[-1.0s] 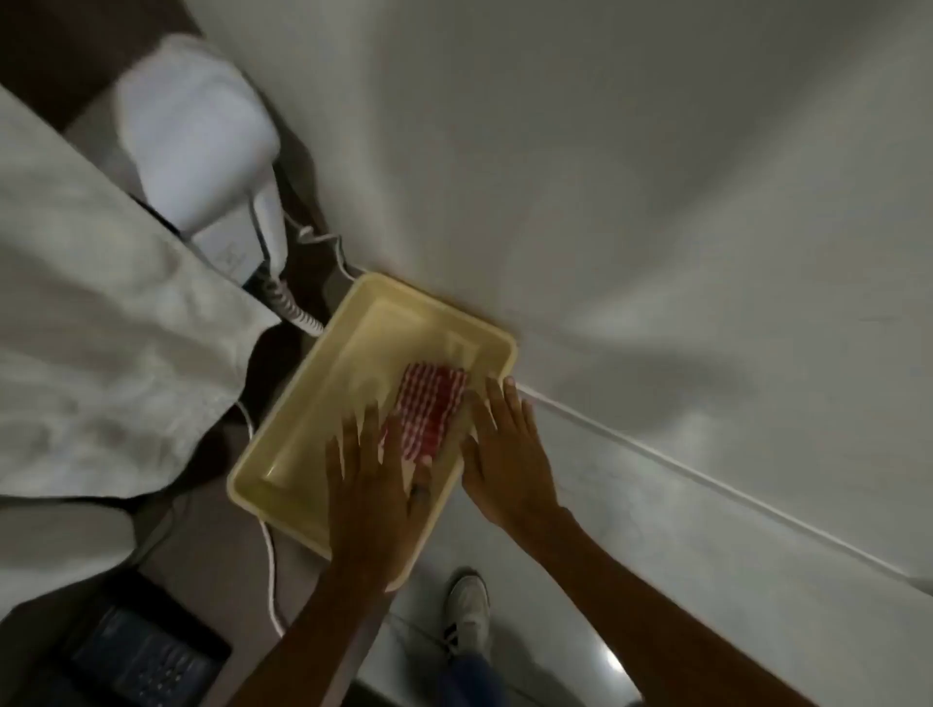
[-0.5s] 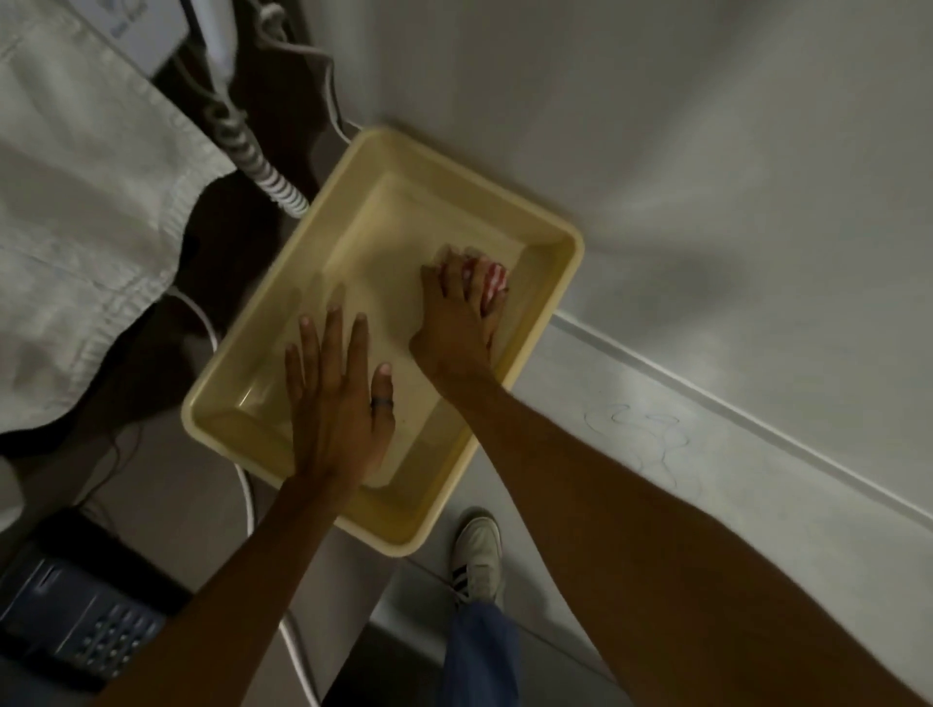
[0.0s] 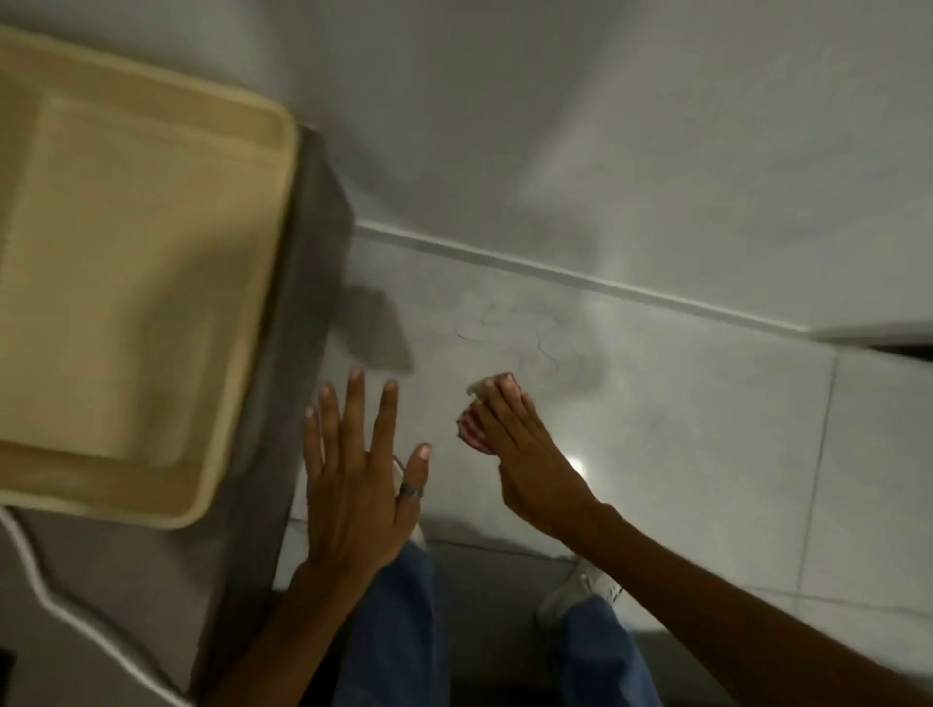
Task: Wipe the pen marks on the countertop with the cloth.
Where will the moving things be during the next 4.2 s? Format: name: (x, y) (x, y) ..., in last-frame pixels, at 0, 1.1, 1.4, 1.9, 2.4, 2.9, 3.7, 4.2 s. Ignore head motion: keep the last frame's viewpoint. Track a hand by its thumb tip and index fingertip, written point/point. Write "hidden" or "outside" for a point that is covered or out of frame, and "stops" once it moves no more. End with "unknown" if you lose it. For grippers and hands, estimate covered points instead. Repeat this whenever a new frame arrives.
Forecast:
red and white checkered cloth: (487, 417) (565, 351) (562, 331) (518, 307) (470, 329) (497, 330) (495, 308) (552, 353)
left hand: (420, 443)/(380, 378) (472, 388)/(452, 355) stops
right hand: (518, 454)/(485, 400) (554, 358)/(556, 330) (539, 333)/(545, 305) (496, 312)/(506, 285) (452, 346)/(445, 317) (483, 340)/(477, 311) (480, 318)/(471, 296) (537, 357)/(543, 331)

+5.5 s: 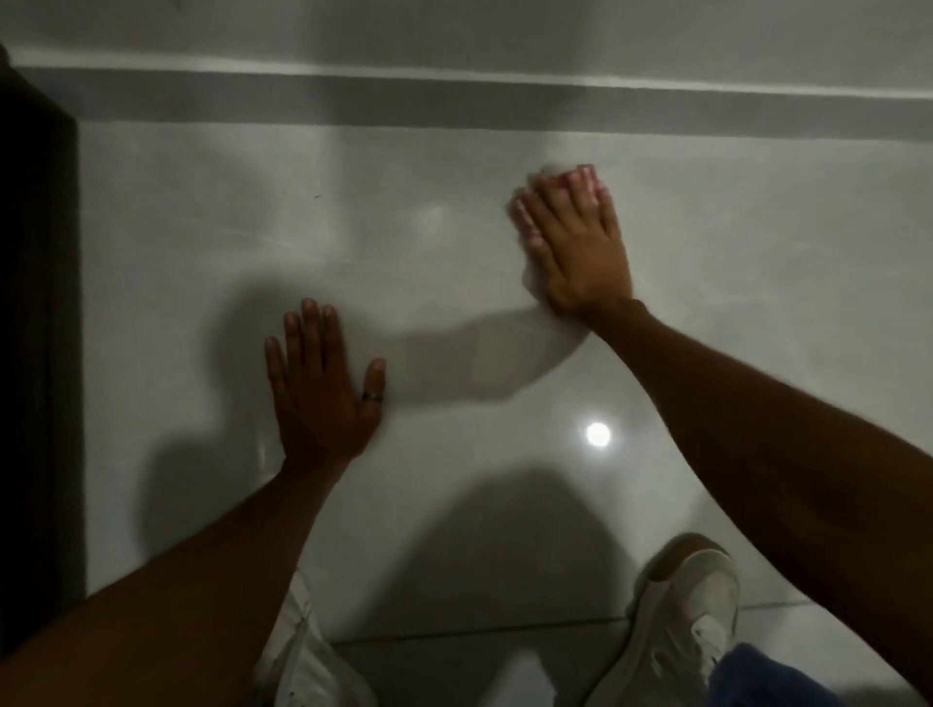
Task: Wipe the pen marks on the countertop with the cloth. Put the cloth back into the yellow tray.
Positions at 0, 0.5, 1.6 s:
red and white checkered cloth: (561, 208) (573, 291) hidden
right hand: (537, 233)/(526, 187) (536, 308)/(551, 263) unknown

